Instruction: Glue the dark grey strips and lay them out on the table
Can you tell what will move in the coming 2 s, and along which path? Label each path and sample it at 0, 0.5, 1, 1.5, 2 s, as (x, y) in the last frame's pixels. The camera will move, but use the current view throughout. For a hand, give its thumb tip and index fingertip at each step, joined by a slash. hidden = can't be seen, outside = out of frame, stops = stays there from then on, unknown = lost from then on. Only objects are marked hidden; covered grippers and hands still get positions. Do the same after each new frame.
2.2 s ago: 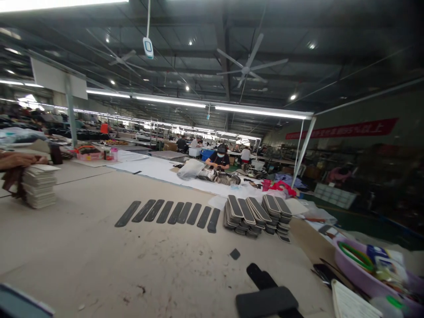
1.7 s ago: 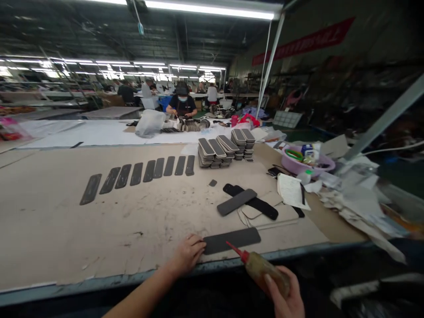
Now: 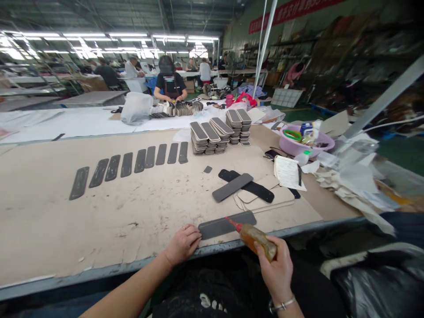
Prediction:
glue bottle with red nozzle: (256, 239) (227, 249) (270, 246) (236, 246) (258, 245)
right hand: (259, 244)/(266, 239) (233, 251)/(235, 246) (273, 251)/(279, 248) (244, 251)/(245, 246) (262, 250)/(268, 245)

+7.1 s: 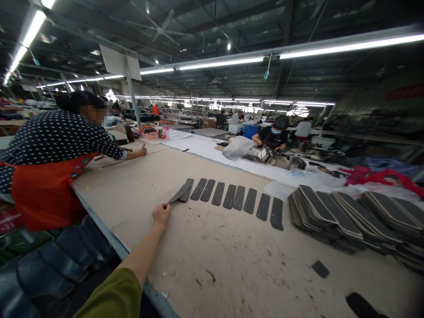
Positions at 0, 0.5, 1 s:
dark grey strip: (179, 193) (187, 202) (213, 262)
left hand: (167, 205)/(168, 207) (172, 218)/(171, 221) (185, 301)/(182, 305)

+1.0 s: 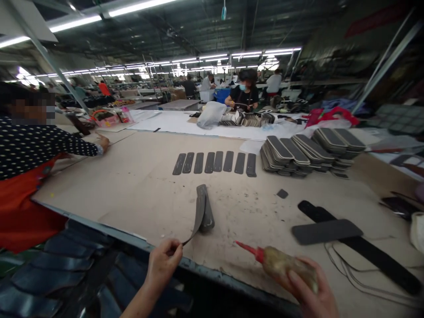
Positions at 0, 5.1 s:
glue bottle with red nozzle: (286, 267) (244, 250)
dark grey strip: (199, 214) (169, 165)
left hand: (181, 245)/(180, 249) (170, 173)/(168, 173)
right hand: (280, 266)/(287, 255) (251, 253)/(253, 243)

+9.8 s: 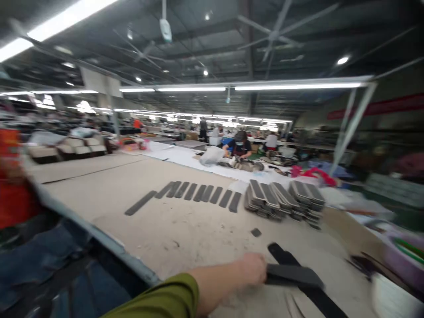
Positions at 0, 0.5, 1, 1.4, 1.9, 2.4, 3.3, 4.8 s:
glue bottle with red nozzle: hidden hidden outside (233, 312) outside outside outside outside
dark grey strip: (290, 274) (264, 281) (237, 289) stops
left hand: (264, 272)/(257, 274) (213, 282)/(209, 280) (201, 284)/(208, 285) (200, 288)/(207, 292) (202, 287)/(208, 290) (202, 287)/(208, 291) (204, 289)/(209, 291) (207, 288)/(205, 295)

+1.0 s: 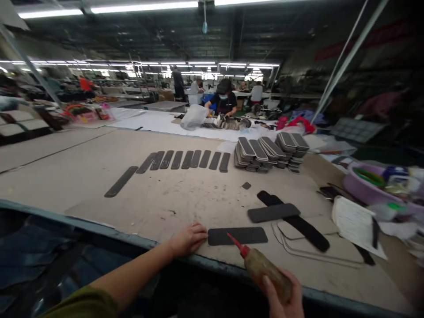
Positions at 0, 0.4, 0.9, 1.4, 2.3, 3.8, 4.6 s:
glue bottle with red nozzle: (265, 272) (236, 255) (247, 257) (287, 261) (237, 264) (288, 265) (294, 267)
right hand: (266, 276)/(276, 270) (241, 263)/(245, 255) (254, 267)/(255, 258) (288, 266)/(296, 264) (242, 271)/(244, 263) (290, 271)/(299, 269) (299, 272)/(309, 272)

